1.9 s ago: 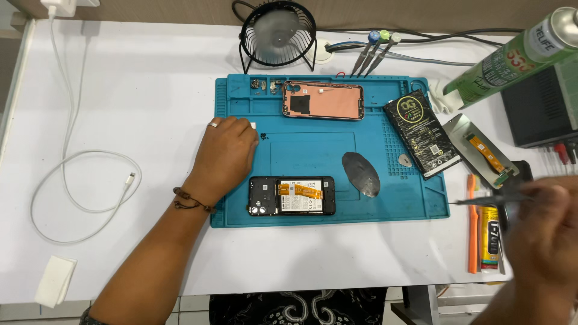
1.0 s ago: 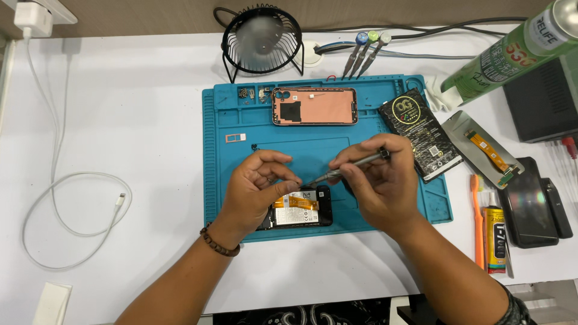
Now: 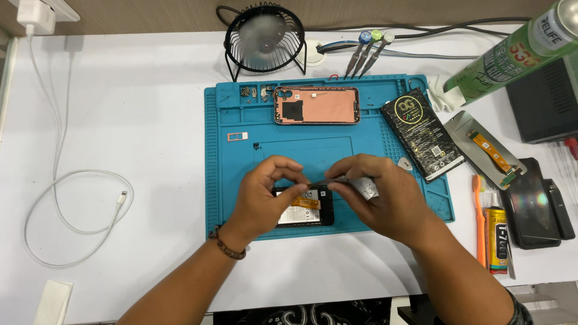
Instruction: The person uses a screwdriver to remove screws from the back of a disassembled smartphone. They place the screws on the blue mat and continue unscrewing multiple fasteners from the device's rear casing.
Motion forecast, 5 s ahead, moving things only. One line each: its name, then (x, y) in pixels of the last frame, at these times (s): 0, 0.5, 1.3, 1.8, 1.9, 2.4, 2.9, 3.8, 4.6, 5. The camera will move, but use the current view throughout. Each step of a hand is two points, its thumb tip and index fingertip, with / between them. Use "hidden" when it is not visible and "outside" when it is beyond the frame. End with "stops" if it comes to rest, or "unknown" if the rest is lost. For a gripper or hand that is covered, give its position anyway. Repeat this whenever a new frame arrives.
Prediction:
silver precision screwdriver: (336, 181) (333, 175) (328, 182) (324, 184) (326, 183) (325, 185) (328, 182) (330, 178) (355, 168) (334, 183)
left hand: (307, 189)/(301, 167) (320, 205)/(326, 163) (320, 206)/(321, 164) (255, 148)/(261, 150) (255, 145)/(259, 149) (269, 151)/(269, 157) (301, 187)/(300, 165) (292, 176)/(289, 156) (301, 182)/(294, 161) (315, 190)/(314, 170)
right hand: (334, 181)/(352, 174) (335, 181)/(333, 168) (319, 183)/(324, 169) (323, 180)/(327, 181) (323, 180)/(328, 179) (320, 185)/(325, 181) (318, 182)/(325, 170) (324, 181)/(325, 166) (341, 175)/(372, 153) (331, 183)/(342, 177)

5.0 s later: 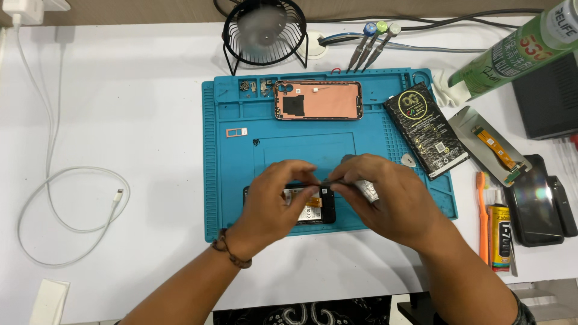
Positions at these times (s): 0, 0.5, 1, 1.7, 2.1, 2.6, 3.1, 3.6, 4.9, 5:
silver precision screwdriver: (338, 182) (343, 176) (340, 182) (335, 184) (340, 183) (340, 182) (341, 179) (343, 179) (355, 187) (353, 187)
left hand: (317, 189)/(317, 168) (329, 210)/(332, 164) (328, 208)/(330, 164) (254, 145)/(258, 145) (254, 140)/(257, 147) (258, 140)/(257, 146) (255, 145)/(257, 143) (292, 170)/(296, 153) (313, 190)/(304, 169) (314, 192)/(305, 171)
right hand: (334, 182)/(347, 176) (343, 180)/(342, 170) (329, 189)/(342, 175) (330, 187)/(335, 178) (339, 182)/(339, 180) (333, 183)/(339, 174) (338, 181)/(336, 170) (339, 181)/(338, 172) (345, 192)/(371, 185) (348, 193)/(373, 187)

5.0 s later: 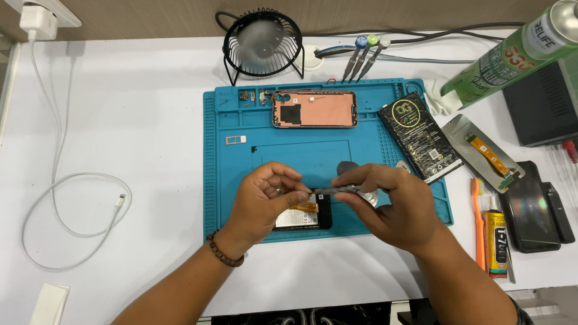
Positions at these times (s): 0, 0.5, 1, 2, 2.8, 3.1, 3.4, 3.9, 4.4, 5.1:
silver precision screwdriver: (345, 190) (330, 193) (330, 197) (326, 200) (329, 198) (326, 199) (324, 201) (334, 196) (351, 180) (362, 177)
left hand: (309, 197)/(301, 176) (320, 217)/(329, 185) (319, 215)/(326, 184) (252, 151)/(251, 154) (251, 151)/(248, 154) (248, 148)/(246, 151) (248, 150)/(246, 153) (249, 156)/(251, 147) (247, 155)/(249, 140) (299, 194)/(297, 170)
right hand: (340, 195)/(364, 190) (335, 200)/(335, 192) (327, 200)/(339, 199) (321, 202)/(329, 199) (324, 196)/(328, 194) (324, 198)/(327, 196) (321, 203)/(321, 194) (334, 196)/(329, 189) (341, 182)/(346, 168) (347, 183)/(376, 168)

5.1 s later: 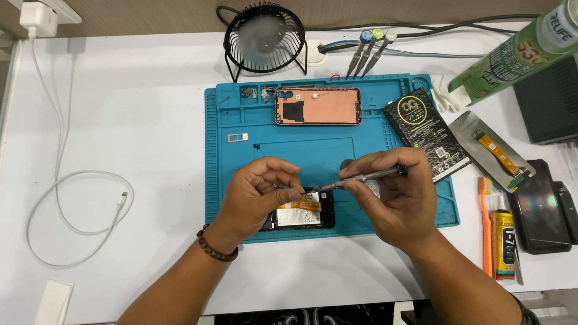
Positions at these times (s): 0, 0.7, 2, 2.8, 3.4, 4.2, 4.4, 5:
silver precision screwdriver: (363, 177) (335, 194) (334, 199) (353, 212) (350, 209) (342, 199) stops
dark oval pry tool: (365, 183) (365, 183) (365, 183) (367, 181) (346, 158) (310, 248) (310, 260) (313, 251)
left hand: (299, 193)/(298, 169) (328, 219)/(332, 190) (314, 206)/(325, 191) (352, 183)/(361, 169) (332, 159)/(338, 142) (291, 253)/(295, 245) (294, 261)/(298, 248) (305, 265)/(300, 249)
right hand: (348, 182)/(378, 167) (346, 201)/(341, 193) (329, 204)/(334, 198) (344, 209)/(352, 213) (348, 206)/(351, 209) (338, 202)/(342, 195) stops

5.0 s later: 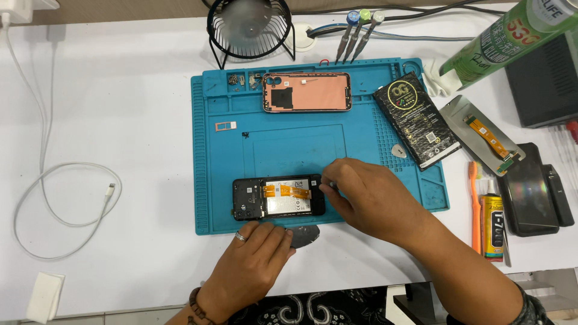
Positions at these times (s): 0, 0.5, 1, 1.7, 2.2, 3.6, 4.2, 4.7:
silver precision screwdriver: (331, 184) (328, 184) (327, 183) (324, 187) (323, 186) (370, 165) (360, 169) (342, 186)
left hand: (295, 250)/(290, 235) (285, 229)/(284, 235) (303, 239)/(286, 238) (237, 138)/(242, 139) (236, 137)/(241, 135) (296, 174)/(293, 155) (300, 178)/(294, 161) (315, 206)/(329, 179)
right hand: (326, 187)/(330, 180) (325, 186)/(329, 183) (318, 188)/(330, 178) (319, 192)/(319, 180) (323, 186)/(317, 180) (353, 171)/(389, 155) (341, 179)/(375, 164) (337, 189)/(336, 179)

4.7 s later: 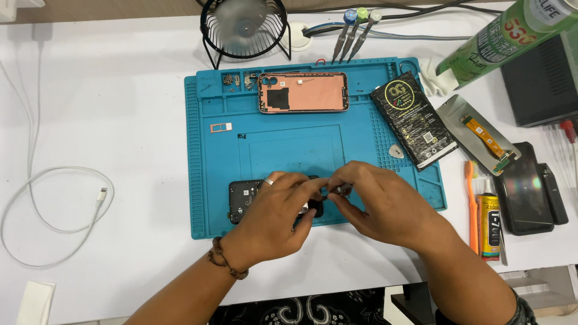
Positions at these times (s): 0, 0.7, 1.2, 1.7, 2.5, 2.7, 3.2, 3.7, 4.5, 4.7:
silver precision screwdriver: (340, 190) (325, 197) (318, 202) (320, 200) (322, 200) (318, 200) (320, 201) (319, 200) (368, 187) (367, 189)
left hand: (313, 210)/(327, 183) (306, 206)/(321, 175) (236, 142)/(239, 138) (241, 141)/(242, 142) (240, 139)/(239, 143) (237, 138)/(239, 143) (249, 148)/(253, 138) (281, 190)/(284, 164) (304, 201)/(300, 177) (304, 200)/(299, 177)
right hand: (335, 193)/(334, 183) (322, 198)/(328, 193) (312, 205)/(312, 198) (315, 197)/(319, 197) (316, 199)/(322, 194) (316, 199)/(318, 199) (312, 203)/(319, 196) (318, 199)/(318, 196) (352, 196)/(393, 181) (353, 198)/(393, 183)

